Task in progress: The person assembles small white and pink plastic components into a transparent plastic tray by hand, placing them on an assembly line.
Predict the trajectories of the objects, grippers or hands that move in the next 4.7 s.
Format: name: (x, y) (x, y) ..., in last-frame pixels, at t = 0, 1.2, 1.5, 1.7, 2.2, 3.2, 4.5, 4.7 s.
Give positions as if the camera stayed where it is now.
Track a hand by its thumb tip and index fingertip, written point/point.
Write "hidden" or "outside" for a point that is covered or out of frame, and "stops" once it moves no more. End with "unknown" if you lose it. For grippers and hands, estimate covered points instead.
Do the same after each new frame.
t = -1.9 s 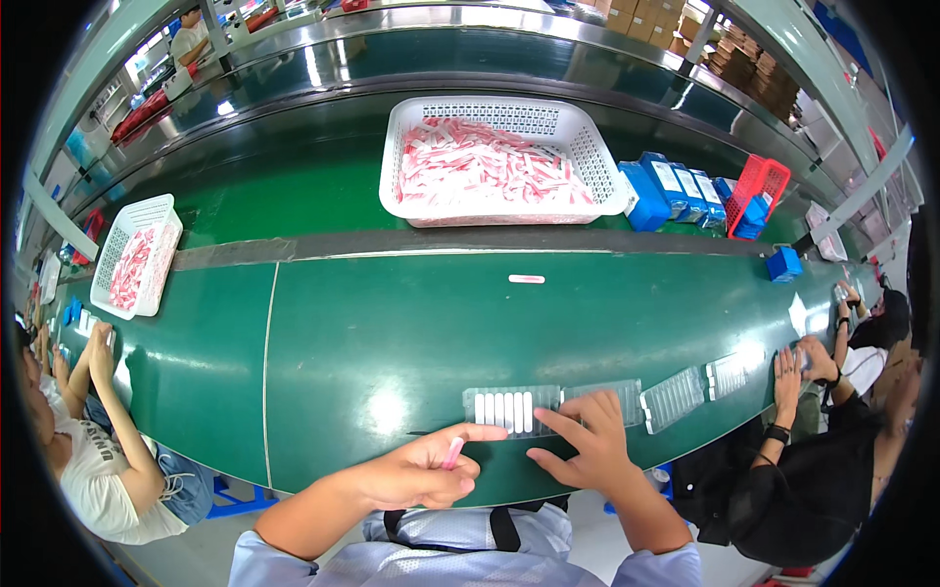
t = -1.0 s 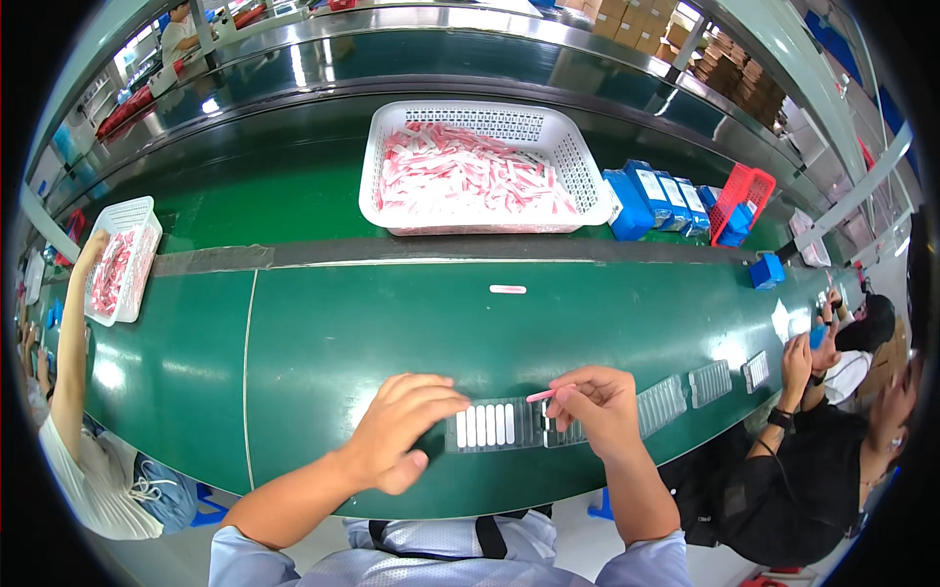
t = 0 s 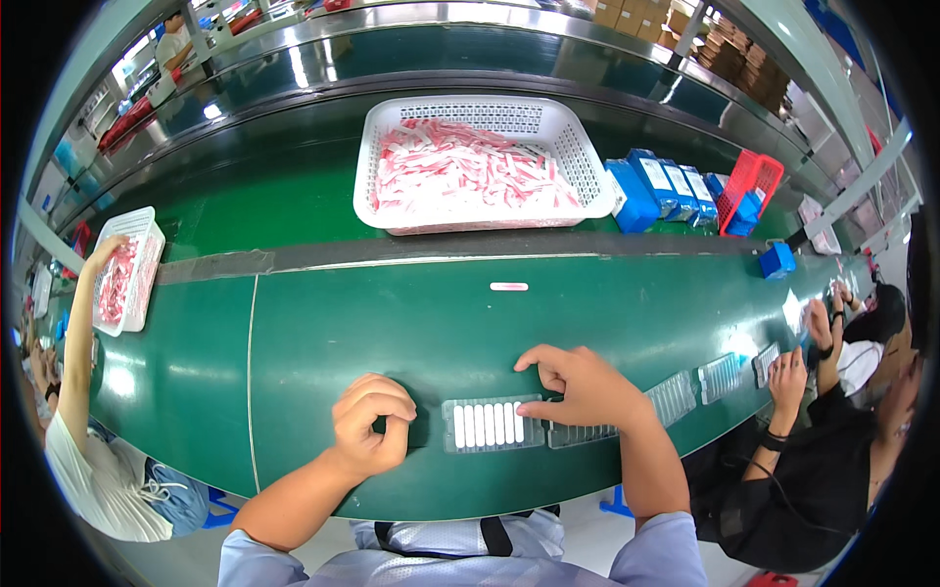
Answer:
bunch of pink and white plastic strips: hidden hidden hidden hidden hidden (537, 197) (541, 172) (539, 177)
left hand: (397, 404)/(407, 415) (529, 185)/(512, 154) (517, 213)/(531, 185) (516, 222)/(554, 184) (543, 228)/(559, 204) (509, 228)/(558, 197) (554, 190)/(558, 182) (543, 190)/(539, 174)
right hand: (529, 408)/(528, 372) (529, 399)/(538, 389) (530, 397)/(538, 385) (529, 394)/(537, 383) (527, 393)/(534, 382) (529, 392)/(534, 379) (527, 385)/(538, 376) (528, 384)/(537, 373)

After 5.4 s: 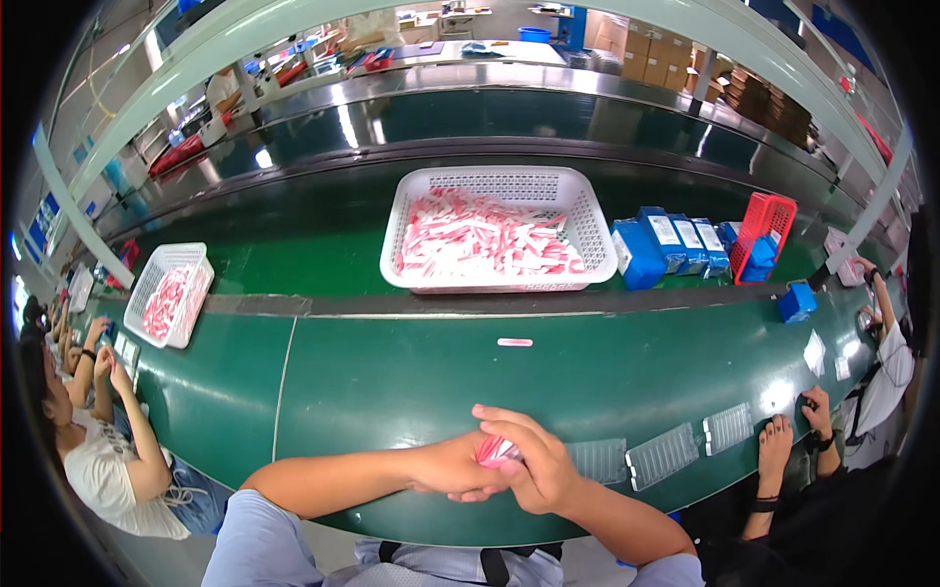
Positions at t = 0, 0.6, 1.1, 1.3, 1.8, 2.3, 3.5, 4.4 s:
bunch of pink and white plastic strips: (496, 451) (478, 459) (474, 467) (475, 483) (453, 461) (456, 472) (447, 473) (443, 477)
pink and white plastic strip: hidden hidden hidden hidden hidden hidden (483, 473) (528, 419)
left hand: (525, 472)/(503, 480) (502, 467)/(503, 474) (500, 477)/(514, 479) (506, 487)/(517, 485) (478, 474)/(500, 457) (478, 481)/(498, 464) (470, 478)/(481, 479) (455, 483)/(483, 470)
right hand: (498, 460)/(488, 421) (475, 482)/(474, 424) (466, 489)/(467, 441) (464, 498)/(460, 454) (485, 478)/(487, 426) (488, 473)/(481, 462) (493, 475)/(483, 464) (547, 424)/(541, 421)

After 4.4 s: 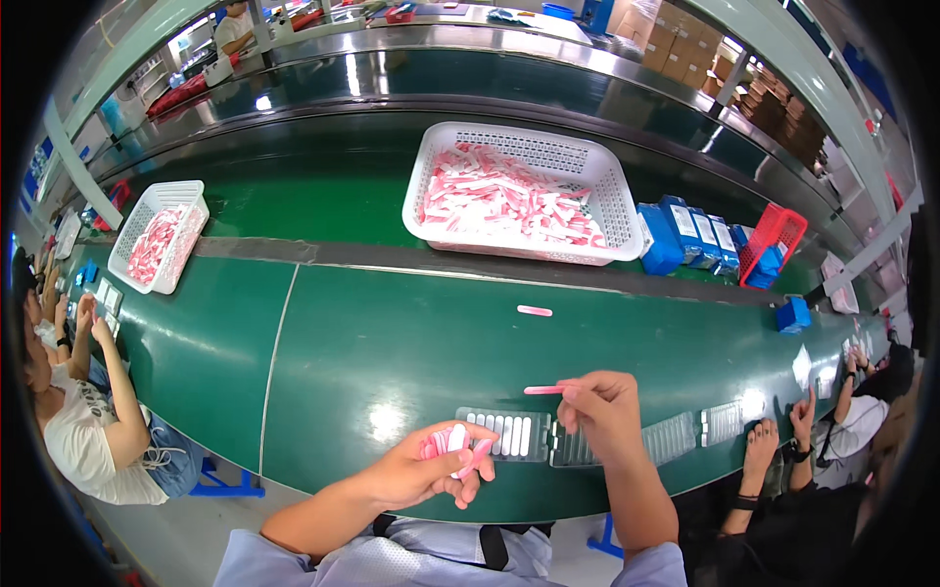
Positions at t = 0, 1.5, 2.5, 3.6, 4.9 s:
clear plastic tray: (504, 434) (530, 369) (672, 340) stops
clear plastic tray: (668, 439) (668, 439) (668, 439) (606, 433) (537, 416)
clear plastic tray: (721, 423) (721, 423) (694, 435) (677, 428) (625, 418)
bunch of pink and white plastic strips: (454, 446) (451, 472) (454, 476) (398, 450) (390, 340)
pink and white plastic strip: (526, 436) (553, 366) (685, 346) stops
left hand: (468, 453)/(495, 440) (460, 477)/(485, 464) (466, 484)/(488, 474) (411, 456)/(432, 444) (404, 337)/(418, 322)
right hand: (566, 396)/(560, 392) (556, 394)/(554, 332) (619, 457)/(655, 418) (596, 470)/(608, 420) (514, 431)/(536, 385)

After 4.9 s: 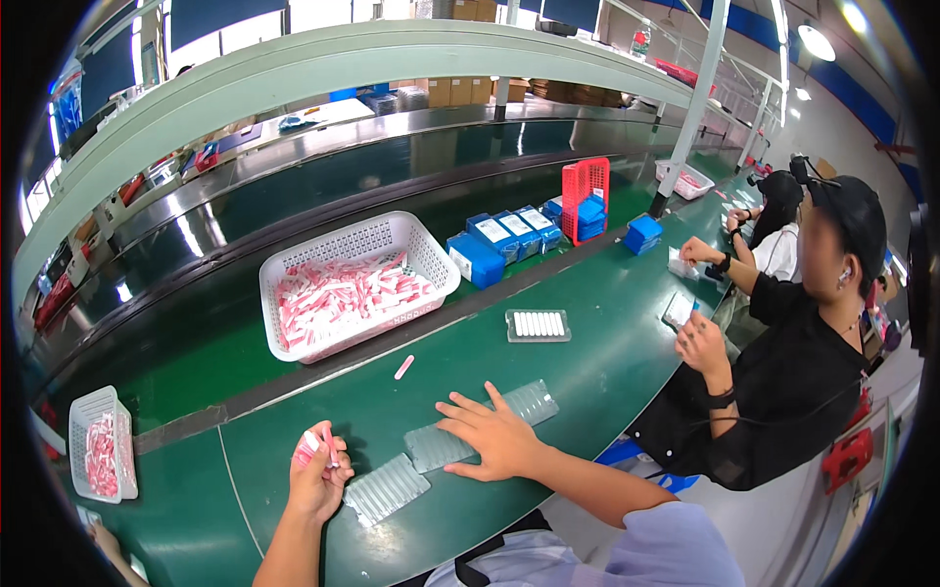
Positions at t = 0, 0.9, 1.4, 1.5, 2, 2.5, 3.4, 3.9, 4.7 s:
clear plastic tray: (386, 489) (390, 494) (407, 472) stops
clear plastic tray: (446, 443) (434, 428) (434, 428) (434, 428) (455, 446) (443, 444) stops
clear plastic tray: (526, 405) (526, 405) (526, 405) (526, 405) (516, 409) (496, 414) stops
bunch of pink and white plastic strips: (316, 449) (292, 472) (302, 476) (305, 476) (334, 482) (334, 493) (320, 477) stops
left hand: (323, 441)/(328, 425) (300, 464)/(306, 447) (309, 471)/(316, 455) (312, 470)/(322, 455) (341, 476)/(352, 460) (344, 490)/(364, 474) (328, 471)/(343, 460) stops
right hand: (452, 468)/(446, 424) (409, 500)/(382, 473) (452, 474)/(430, 432) (480, 464)/(463, 414) (499, 465)/(483, 433) (362, 478)/(356, 460) (365, 475)/(360, 435) (378, 487)/(361, 444) (387, 479)/(370, 463)

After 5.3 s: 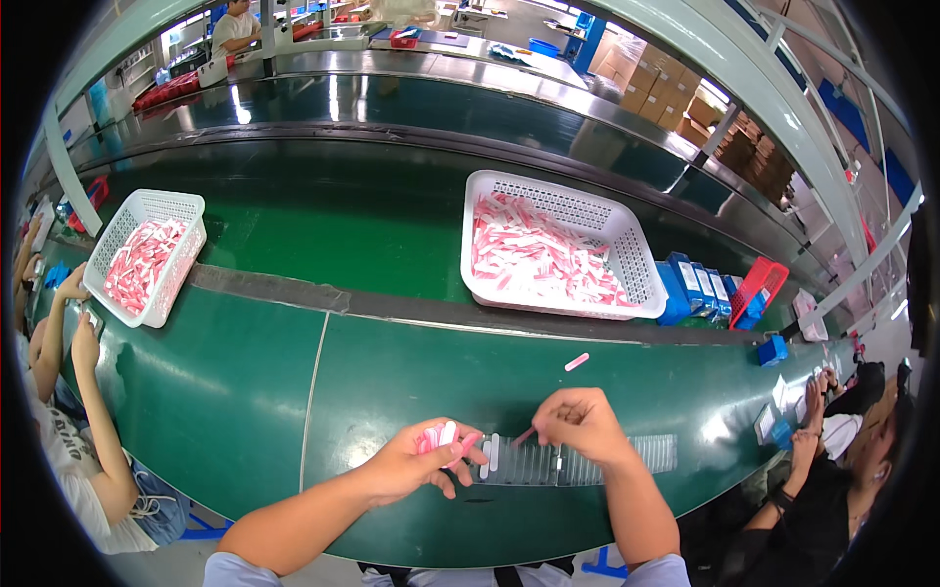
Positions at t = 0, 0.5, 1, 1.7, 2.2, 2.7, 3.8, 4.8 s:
bunch of pink and white plastic strips: (444, 440) (443, 441) (441, 438) (445, 442) (449, 447) (447, 449) (459, 471) (454, 470)
pink and white plastic strip: (526, 434) (527, 436) (516, 448) (509, 454) stops
pink and white plastic strip: hidden hidden hidden hidden hidden hidden (492, 471) (523, 458)
left hand: (463, 447)/(479, 438) (461, 447)/(478, 438) (460, 445)/(476, 436) (464, 448)/(481, 440) (468, 456)/(483, 447) (468, 456)/(483, 449) (478, 485)/(493, 476) (474, 482)/(489, 473)
right hand: (533, 423)/(533, 424) (518, 447)/(519, 426) (518, 468)/(518, 458) (522, 484)/(522, 467) (540, 436)/(537, 434) (499, 458)/(500, 431) (504, 472)/(504, 460) (552, 460)/(552, 462)

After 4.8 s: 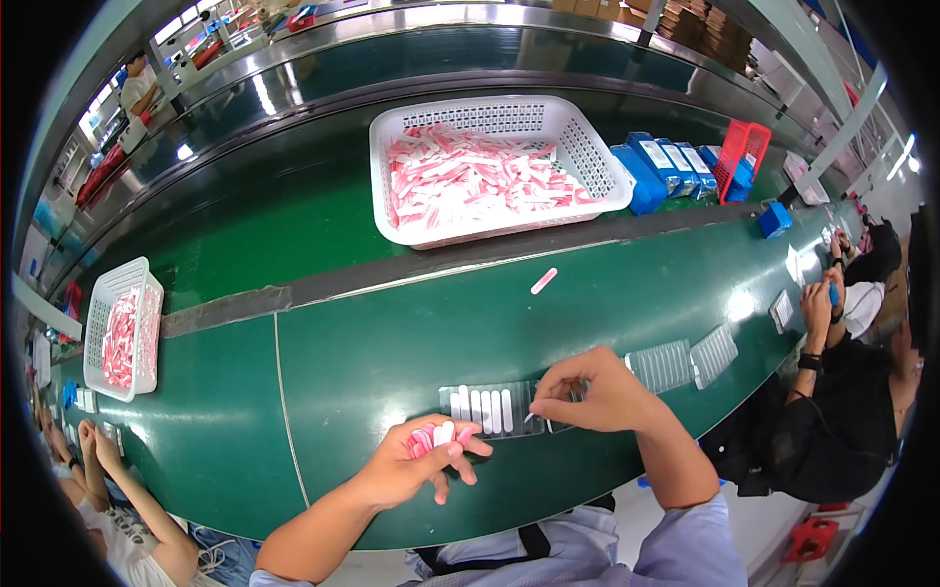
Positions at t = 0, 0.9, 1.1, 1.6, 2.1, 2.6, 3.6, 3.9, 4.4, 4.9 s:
bunch of pink and white plastic strips: (438, 437) (438, 438) (434, 434) (442, 463) (445, 462) (429, 435) (472, 451) (511, 458) (503, 461) (490, 467)
pink and white plastic strip: (532, 415) (509, 401) (509, 401) (509, 401) (510, 400) (511, 408) stops
pink and white plastic strip: hidden hidden hidden hidden hidden hidden hidden (533, 450) (550, 434) (568, 387)
left hand: (459, 446)/(478, 431) (463, 445)/(477, 428) (456, 443)/(473, 423) (437, 463)/(472, 428) (436, 465)/(470, 431) (448, 440)/(467, 426) (502, 464)/(505, 431) (544, 462)/(544, 437) (532, 461)/(538, 442) (511, 472)/(517, 444)
right hand: (539, 404)/(541, 404) (554, 386)/(551, 386) (549, 391)/(551, 393) (534, 395)/(528, 374) (529, 427)/(518, 399) (518, 449)/(510, 415) (565, 404)/(544, 367) (550, 456)/(536, 437) (572, 428)/(571, 424) (596, 382)/(590, 375)

